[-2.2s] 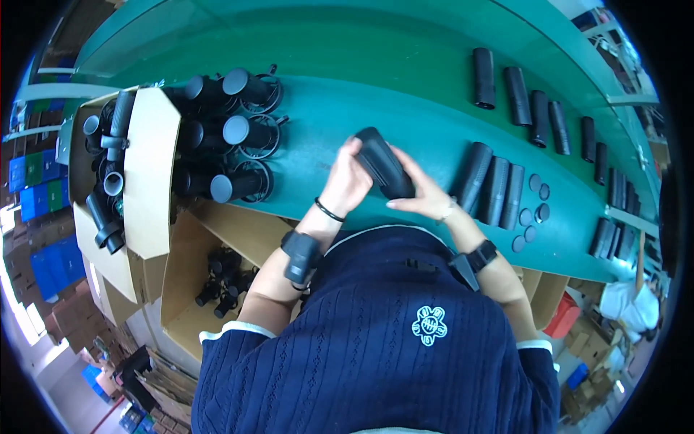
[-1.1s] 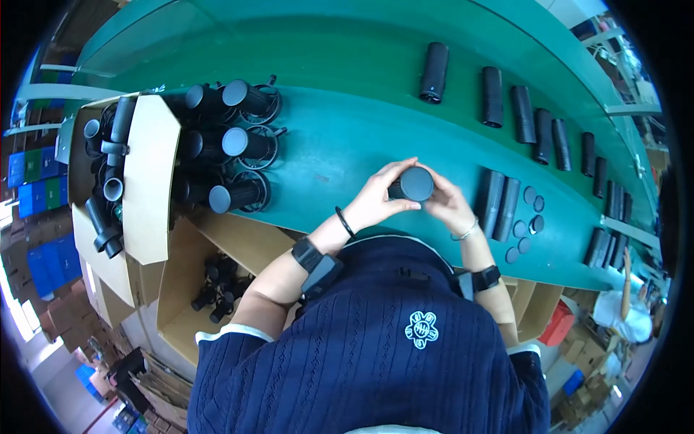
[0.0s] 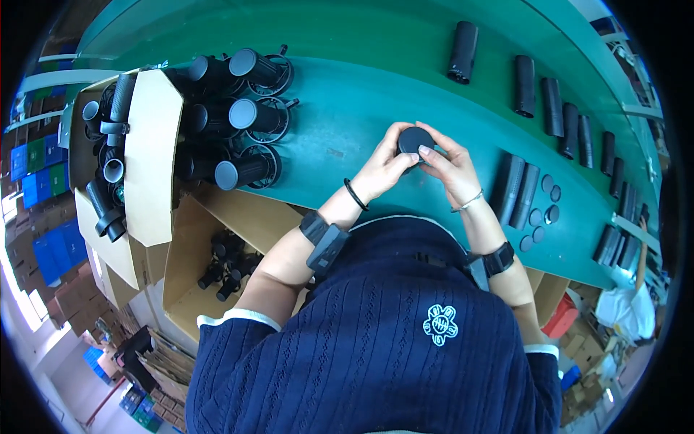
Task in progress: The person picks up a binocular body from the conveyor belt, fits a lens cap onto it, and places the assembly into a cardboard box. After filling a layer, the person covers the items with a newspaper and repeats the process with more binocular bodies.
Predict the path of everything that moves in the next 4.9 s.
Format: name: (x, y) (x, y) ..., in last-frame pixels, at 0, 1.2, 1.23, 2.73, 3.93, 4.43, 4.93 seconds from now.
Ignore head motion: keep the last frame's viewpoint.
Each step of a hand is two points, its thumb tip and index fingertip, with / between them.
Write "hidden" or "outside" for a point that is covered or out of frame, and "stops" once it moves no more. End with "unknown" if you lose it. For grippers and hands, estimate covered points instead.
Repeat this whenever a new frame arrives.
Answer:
black cylindrical tube: (413, 148) (395, 157) (396, 156) (491, 62) stops
black cylindrical tube: (507, 189) (507, 189) (507, 189) (403, 161) (396, 149) (392, 144) (426, 31)
left hand: (419, 153)/(417, 128) (392, 152)/(387, 122) (389, 145)/(386, 118) (421, 187)/(420, 146) (402, 151)/(401, 128) (406, 147)/(391, 116) (373, 135)/(373, 126)
right hand: (424, 147)/(419, 126) (401, 196)/(410, 139) (400, 197)/(409, 140) (430, 164)/(421, 148) (421, 143)/(402, 121) (414, 157)/(413, 121) (425, 58)/(434, 43)

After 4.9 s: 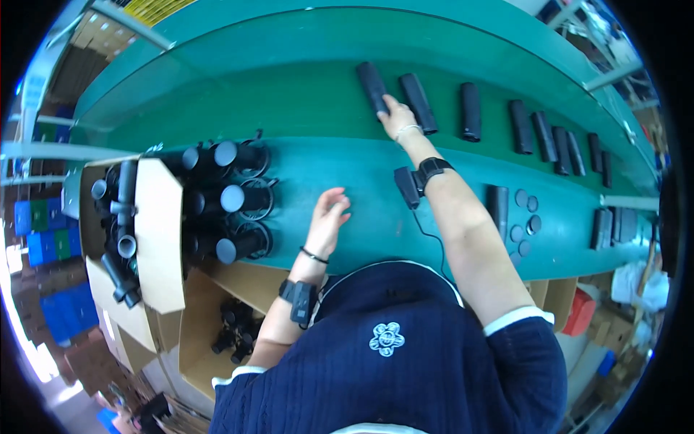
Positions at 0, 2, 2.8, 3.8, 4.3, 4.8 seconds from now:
black cylindrical tube: (373, 89) (383, 114) stops
black cylindrical tube: (498, 210) (449, 97) (450, 124) stops
black binocular body with ring mount: (120, 280) (120, 280) (117, 271) (323, 224) (342, 212) (328, 216)
round black lens cap: (524, 248) hidden hidden hidden hidden (357, 184)
left hand: (344, 200)/(343, 191) (314, 222)/(317, 213) (121, 264)/(109, 269) (345, 223)/(321, 178) (366, 208)/(345, 180) (355, 216)/(336, 184)
right hand: (380, 113)/(386, 95) (446, 90)/(459, 76) (514, 161)/(517, 158) (494, 197)/(511, 191) (490, 169)/(497, 160) (385, 162)/(355, 149)

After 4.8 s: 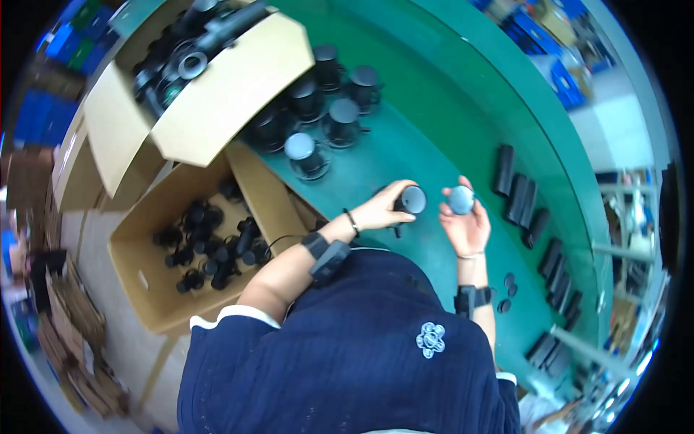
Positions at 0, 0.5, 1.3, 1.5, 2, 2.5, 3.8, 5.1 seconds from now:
round black lens cap: (461, 200) (457, 214) (428, 233) (420, 236) (435, 234) (431, 239) (426, 210) (444, 198)
left hand: (412, 220)/(416, 186) (413, 221)/(421, 189) (408, 228)/(421, 198) (406, 228)/(420, 200) (412, 227)/(422, 198) (413, 233)/(425, 203) (422, 226)/(424, 199) (411, 216)/(414, 185)
right hand: (479, 201)/(461, 176) (476, 216)/(464, 192) (432, 245)/(419, 207) (427, 248)/(417, 215) (436, 250)/(428, 208) (435, 254)/(422, 215) (425, 227)/(428, 201) (448, 207)/(445, 185)

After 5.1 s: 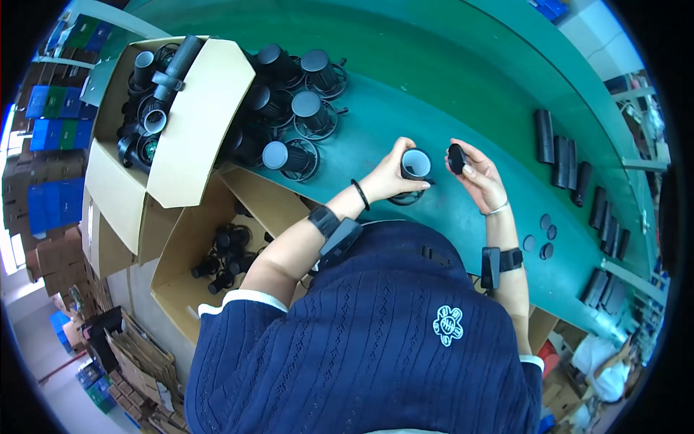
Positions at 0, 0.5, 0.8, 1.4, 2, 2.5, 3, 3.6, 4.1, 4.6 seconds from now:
black binocular body with ring mount: (412, 174) (419, 178) (420, 182) (418, 182) (418, 183) (416, 184) (415, 184) stops
round black lens cap: (457, 158) (438, 174) (442, 180) (443, 182) (440, 182) (440, 182) (434, 182) (427, 182) (421, 190) (430, 192)
left hand: (426, 188)/(420, 151) (436, 199)/(437, 158) (441, 204)/(443, 167) (446, 200)/(442, 170) (443, 199)/(440, 169) (443, 200)/(440, 169) (440, 198)/(439, 173) (432, 194)/(432, 172) (430, 202)/(429, 164) (434, 212)/(432, 167)
right hand: (463, 168)/(453, 141) (440, 192)/(441, 159) (444, 200)/(445, 168) (448, 202)/(441, 172) (446, 201)/(438, 171) (446, 201)/(439, 172) (441, 201)/(433, 172) (440, 190)/(435, 168) (424, 182)/(417, 173) (433, 187)/(429, 176)

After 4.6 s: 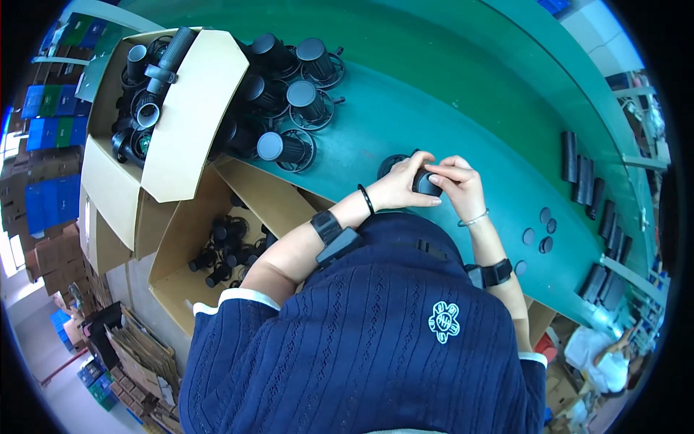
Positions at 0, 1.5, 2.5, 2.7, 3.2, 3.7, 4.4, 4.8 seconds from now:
round black lens cap: (429, 182) (485, 181) stops
round black lens cap: (528, 237) (520, 194) (456, 163) (460, 161) (437, 174) stops
left hand: (433, 203)/(432, 157) (416, 181)/(416, 148) (428, 201)/(443, 166) (431, 195)/(438, 160) (432, 194)/(435, 156) (438, 189)/(435, 161) stops
right hand: (433, 177)/(429, 165) (529, 194)/(514, 168) (445, 181)/(446, 141) (449, 174)/(455, 138) (433, 190)/(434, 156) (435, 191)/(437, 160) stops

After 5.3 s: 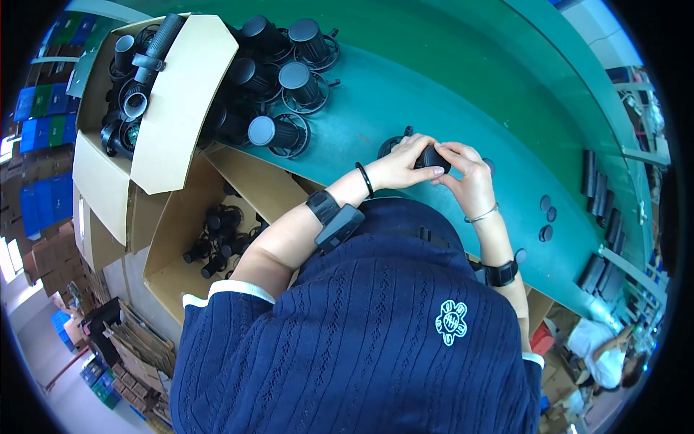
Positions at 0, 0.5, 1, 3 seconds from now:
black binocular body with ring mount: (414, 157) (411, 158) (404, 157) (262, 191)
round black lens cap: (489, 166) (489, 166) (489, 166) (402, 124)
round black lens cap: (439, 158) (429, 163) (417, 162) (265, 189)
left hand: (440, 175)/(437, 147) (433, 174)/(433, 141) (427, 177)/(428, 137) (273, 189)/(256, 190)
right hand: (437, 181)/(440, 147) (432, 165)/(428, 146) (421, 160)/(415, 147) (414, 117)/(413, 113)

